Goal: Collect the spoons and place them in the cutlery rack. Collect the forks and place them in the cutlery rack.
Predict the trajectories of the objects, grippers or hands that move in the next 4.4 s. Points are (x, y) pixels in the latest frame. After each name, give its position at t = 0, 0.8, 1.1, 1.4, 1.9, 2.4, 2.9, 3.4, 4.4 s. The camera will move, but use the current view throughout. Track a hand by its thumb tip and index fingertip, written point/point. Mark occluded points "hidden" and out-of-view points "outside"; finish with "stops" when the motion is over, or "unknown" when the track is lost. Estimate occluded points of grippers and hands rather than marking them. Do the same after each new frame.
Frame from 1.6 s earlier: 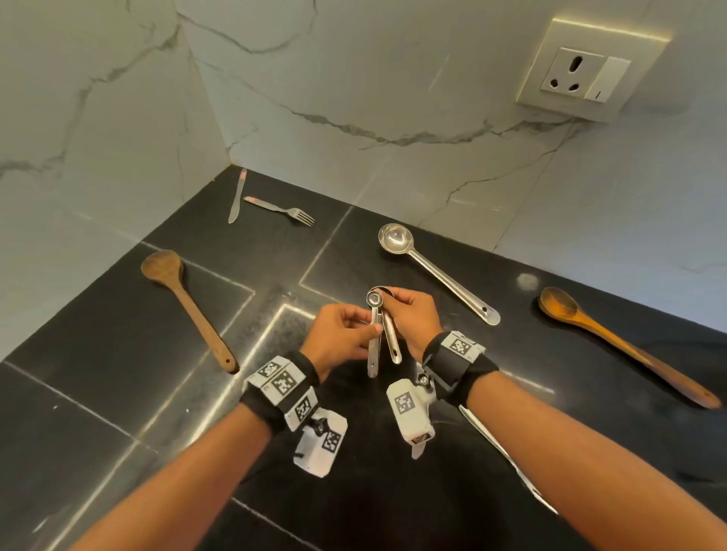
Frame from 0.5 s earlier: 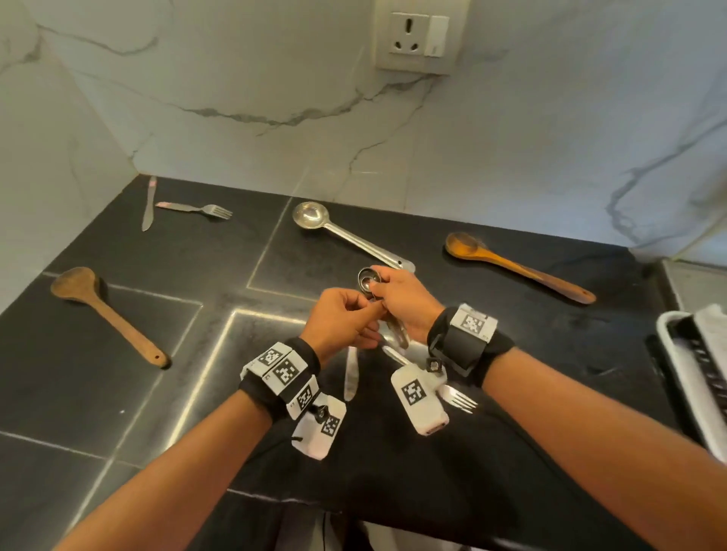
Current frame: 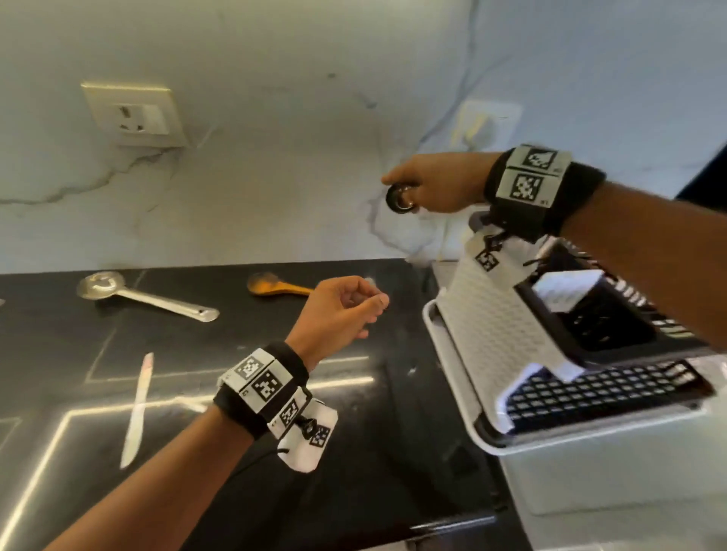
small steel spoons: (401, 198) (555, 254) (593, 275) (578, 335) (579, 331) (581, 345) (580, 344) (574, 335) (620, 340)
left hand: (386, 297)/(384, 302) (557, 330)/(546, 295) stops
right hand: (410, 191)/(388, 185) (553, 252)/(530, 249) (583, 277)/(569, 276) (576, 337)/(569, 354) (579, 320)/(547, 341) (586, 334)/(558, 351) (579, 337)/(553, 358) (581, 327)/(561, 333) (583, 312)/(550, 317)

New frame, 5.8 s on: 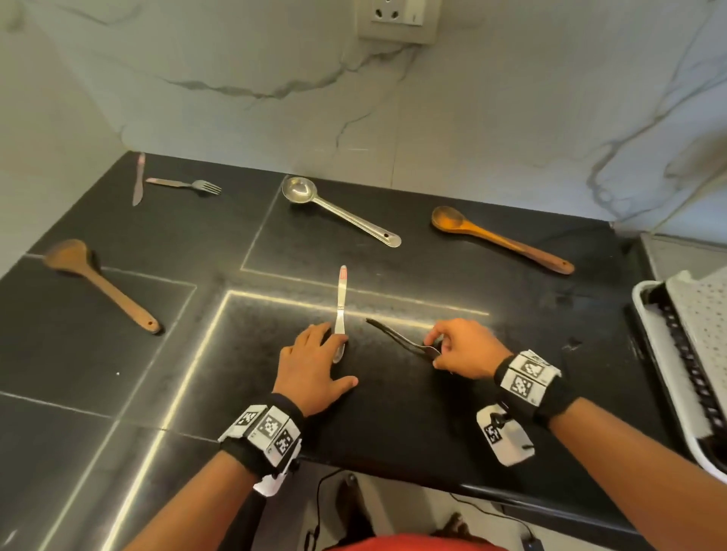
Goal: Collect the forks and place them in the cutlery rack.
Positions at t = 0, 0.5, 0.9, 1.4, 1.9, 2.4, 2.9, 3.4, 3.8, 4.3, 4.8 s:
steel fork: (406, 340) (399, 273) (289, 231) (285, 226) (284, 226) (289, 257) (323, 288) (478, 267) outside outside outside
steel fork with pink label: (184, 184) (184, 184) (184, 184) (186, 178) (224, 192) (281, 272) (330, 298) (472, 265) outside outside outside
left hand: (356, 379)/(347, 334) (313, 341)/(308, 317) (239, 272)/(237, 260) (193, 199)/(196, 171) (219, 195)/(224, 196) (270, 265)/(265, 255) (320, 276)/(316, 268) (469, 261)/(463, 252) outside outside outside
right hand: (432, 365)/(425, 351) (395, 255)/(389, 258) (297, 241)/(295, 237) (294, 233)/(286, 216) (294, 234)/(286, 217) (298, 255)/(289, 253) (326, 274)/(308, 269) (479, 288)/(460, 270) outside outside outside

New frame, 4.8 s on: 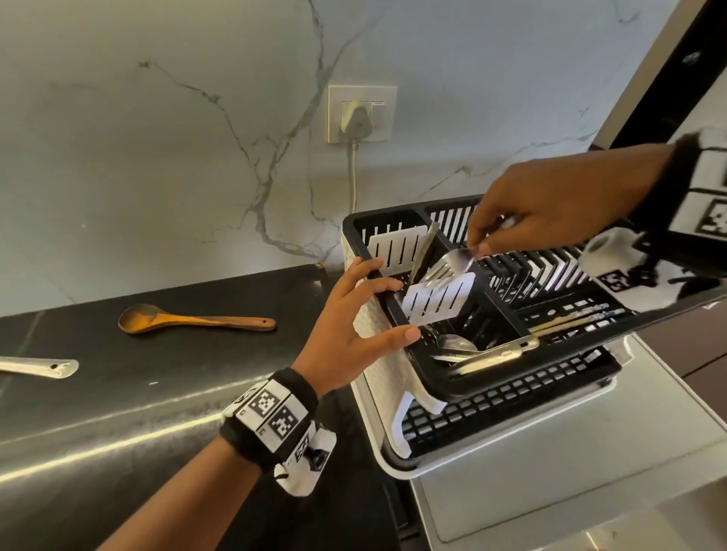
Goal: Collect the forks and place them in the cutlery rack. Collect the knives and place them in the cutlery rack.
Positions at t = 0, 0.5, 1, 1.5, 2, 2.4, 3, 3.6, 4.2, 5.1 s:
steel fork: (468, 257) (458, 333) (478, 337) hidden hidden hidden hidden hidden hidden hidden
steel fork with pink label: (466, 259) (455, 335) (478, 339) hidden hidden hidden hidden hidden hidden hidden
left hand: (413, 329)/(402, 285) (413, 329)/(403, 286) (408, 329)/(396, 274) (162, 442)/(172, 405) outside outside stops
right hand: (471, 246)/(473, 262) (462, 326)/(448, 336) (440, 289)/(419, 290) (170, 347)/(166, 345) (9, 419)/(8, 382) outside (62, 442)/(62, 437) (58, 452)/(55, 440) (52, 442)/(58, 434) (34, 463)/(34, 451)

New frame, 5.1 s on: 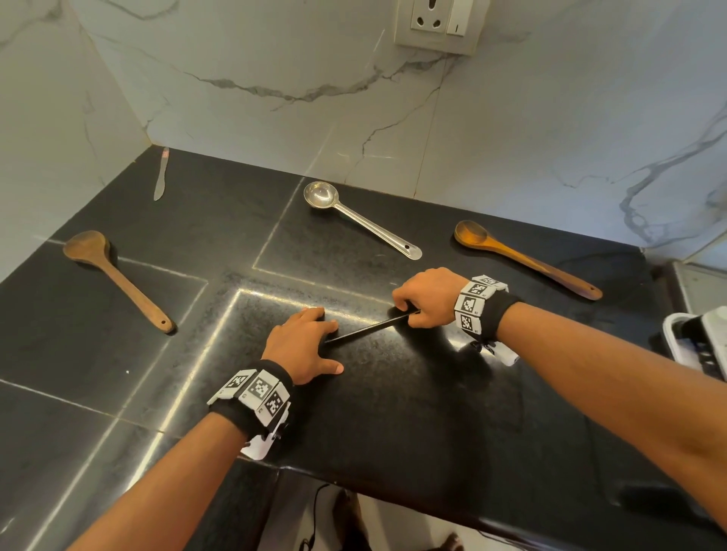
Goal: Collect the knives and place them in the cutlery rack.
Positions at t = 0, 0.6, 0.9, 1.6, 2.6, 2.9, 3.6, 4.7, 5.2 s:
table knife with pink label: (373, 328) (391, 243) (336, 264) (334, 262) (342, 260) (335, 297) (421, 291) (437, 304) (538, 301)
table knife with pink label: (161, 174) (161, 174) (161, 174) (161, 168) (329, 304) (337, 314) (402, 317) (414, 318) (513, 321)
left hand: (344, 366)/(336, 318) (309, 314)/(302, 280) (234, 241)/(218, 220) (209, 202)/(186, 203) (350, 350)/(346, 318) (342, 372)/(329, 330) (368, 365)/(342, 319) (367, 366)/(347, 324) (493, 337)/(493, 319)
right hand: (409, 320)/(407, 310) (381, 222)/(383, 225) (343, 264)/(333, 255) (340, 267)/(330, 245) (344, 272)/(336, 251) (356, 305)/(326, 295) (435, 319)/(428, 303) (455, 329)/(448, 335) (539, 324)/(548, 340)

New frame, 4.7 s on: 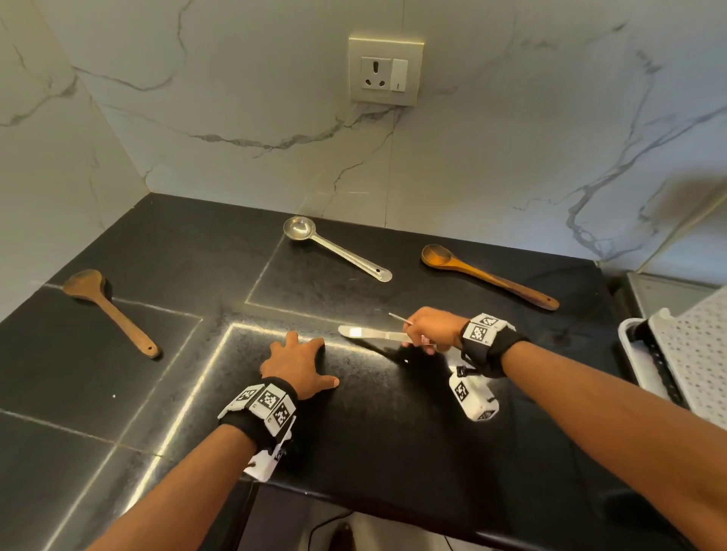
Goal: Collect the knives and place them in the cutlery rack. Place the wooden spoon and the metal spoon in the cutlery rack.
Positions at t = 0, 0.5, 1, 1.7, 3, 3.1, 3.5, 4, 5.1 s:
table knife with pink label: (401, 319) (480, 309) (582, 348) (617, 289) outside stops
table knife with pink label: (381, 334) (463, 329) (560, 337) (626, 287) outside stops
orange wooden spoon: (488, 276) (488, 276) (488, 276) (488, 276) (488, 276) (488, 276) (488, 276) (472, 270) (334, 234)
left hand: (338, 381)/(321, 343) (444, 343)/(447, 328) (553, 352)/(560, 357) (590, 333)/(606, 335) outside outside (547, 347)/(533, 317) (343, 367)/(337, 318) (155, 312)/(124, 304)
right hand: (418, 341)/(412, 347) (483, 329)/(491, 342) (597, 318)/(578, 312) (650, 259)/(623, 252) outside outside (668, 219)/(668, 214) (467, 284)/(477, 261) (332, 246)/(342, 239)

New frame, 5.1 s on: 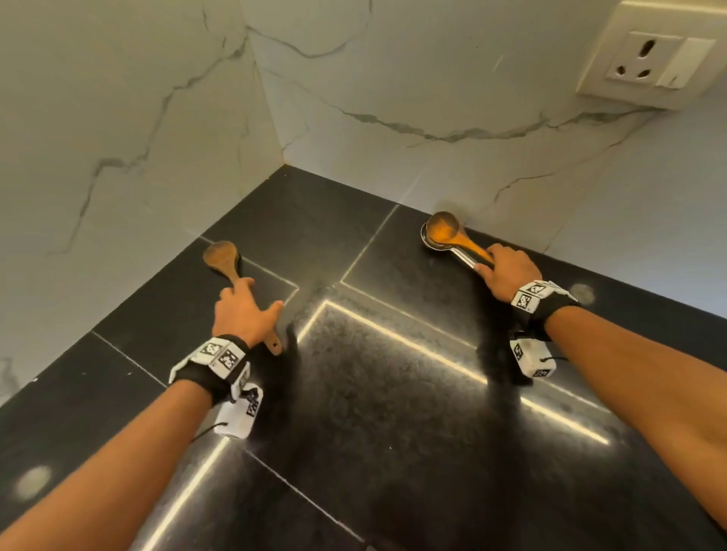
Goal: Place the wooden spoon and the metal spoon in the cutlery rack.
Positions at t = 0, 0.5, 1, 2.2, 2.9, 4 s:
orange wooden spoon: (483, 252) (478, 265) (488, 321) outside hidden outside
large steel spoon: (468, 260) (473, 271) (476, 318) outside hidden outside
brown wooden spoon: (243, 295) (255, 295) (440, 357) outside hidden hidden
left hand: (284, 306)/(256, 289) (261, 293)/(256, 289) (431, 346)/(422, 322) outside unknown
right hand: (477, 266)/(489, 258) (474, 279)/(481, 274) (478, 334)/(476, 333) outside unknown

